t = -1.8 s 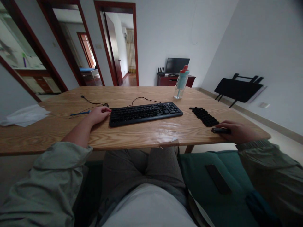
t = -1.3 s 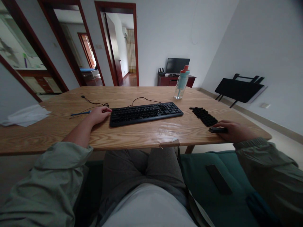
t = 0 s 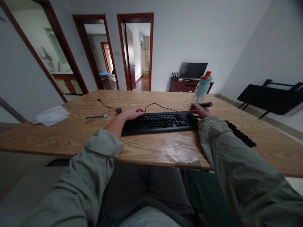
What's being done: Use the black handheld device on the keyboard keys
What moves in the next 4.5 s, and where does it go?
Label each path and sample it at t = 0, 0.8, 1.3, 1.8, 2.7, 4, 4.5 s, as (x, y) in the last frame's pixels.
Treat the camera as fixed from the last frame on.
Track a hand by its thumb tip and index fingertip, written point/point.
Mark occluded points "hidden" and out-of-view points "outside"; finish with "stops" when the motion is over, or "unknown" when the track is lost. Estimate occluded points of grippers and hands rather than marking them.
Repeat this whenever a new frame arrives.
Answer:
black pen-shaped handheld device: (204, 105) (192, 104) (144, 112) (144, 118) (145, 117) (138, 127) (144, 121)
left hand: (145, 113)/(145, 113) (142, 116)/(142, 116) (128, 111)/(128, 111) stops
right hand: (191, 104)/(190, 107) (179, 102)/(181, 109) (135, 118)/(134, 116) (132, 121)/(135, 124) (133, 121)/(135, 123) (132, 132)/(130, 129) (135, 128)/(134, 124)

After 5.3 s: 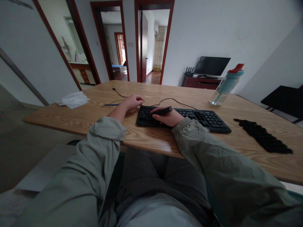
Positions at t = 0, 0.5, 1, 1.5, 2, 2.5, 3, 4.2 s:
black pen-shaped handheld device: (162, 112) (161, 109) (157, 110) (150, 101) (159, 109) (159, 109) (158, 103) (164, 106)
left hand: (143, 103)/(144, 103) (143, 103)/(144, 103) (143, 103)/(144, 103) (144, 105)/(145, 105) (142, 116)/(147, 113) (143, 121)/(147, 118) (142, 118)/(147, 114) (143, 120)/(147, 117)
right hand: (152, 116)/(150, 114) (151, 115)/(150, 113) (150, 116)/(148, 114) (144, 113)/(144, 111) (150, 116)/(150, 114) (152, 117)/(149, 115) (147, 109)/(150, 113) (154, 113)/(154, 110)

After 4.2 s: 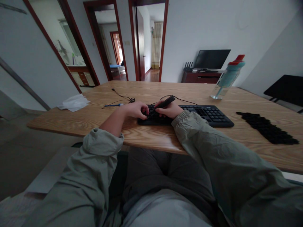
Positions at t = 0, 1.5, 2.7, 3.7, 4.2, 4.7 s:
black pen-shaped handheld device: (165, 103) (174, 97) (165, 104) (161, 102) (146, 98) (146, 99)
left hand: (144, 118)/(148, 116) (147, 119)/(148, 117) (144, 118)/(147, 115) (154, 116)/(153, 113) (148, 112)/(150, 108) unknown
right hand: (155, 111)/(155, 108) (162, 100)/(162, 100) (155, 113)/(154, 108) (152, 112)/(154, 109) (152, 106)/(154, 105) (151, 105)/(152, 104)

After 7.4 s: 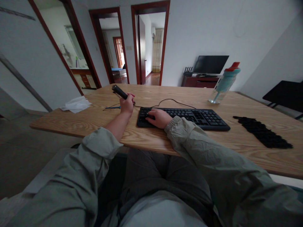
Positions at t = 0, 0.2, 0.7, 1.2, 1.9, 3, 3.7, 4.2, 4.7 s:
small black keycap: hidden (152, 114) (156, 107) (250, 145) (294, 153) (285, 155) (280, 148) hidden hidden
right hand: (146, 119)/(150, 120) (149, 116)/(152, 118) (154, 111)/(157, 113) (253, 147)/(246, 152) (294, 159)/(290, 155) (293, 159)/(287, 156) (277, 148)/(282, 150) (252, 126)/(249, 115) (241, 127)/(239, 118)

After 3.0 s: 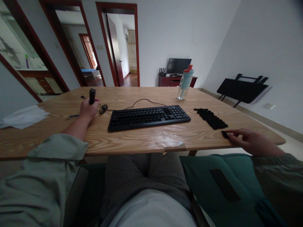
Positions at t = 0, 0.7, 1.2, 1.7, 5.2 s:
right hand: (228, 136)/(226, 134) (219, 130)/(223, 130) (205, 116)/(203, 107) (199, 117)/(198, 110) (199, 117)/(193, 114)

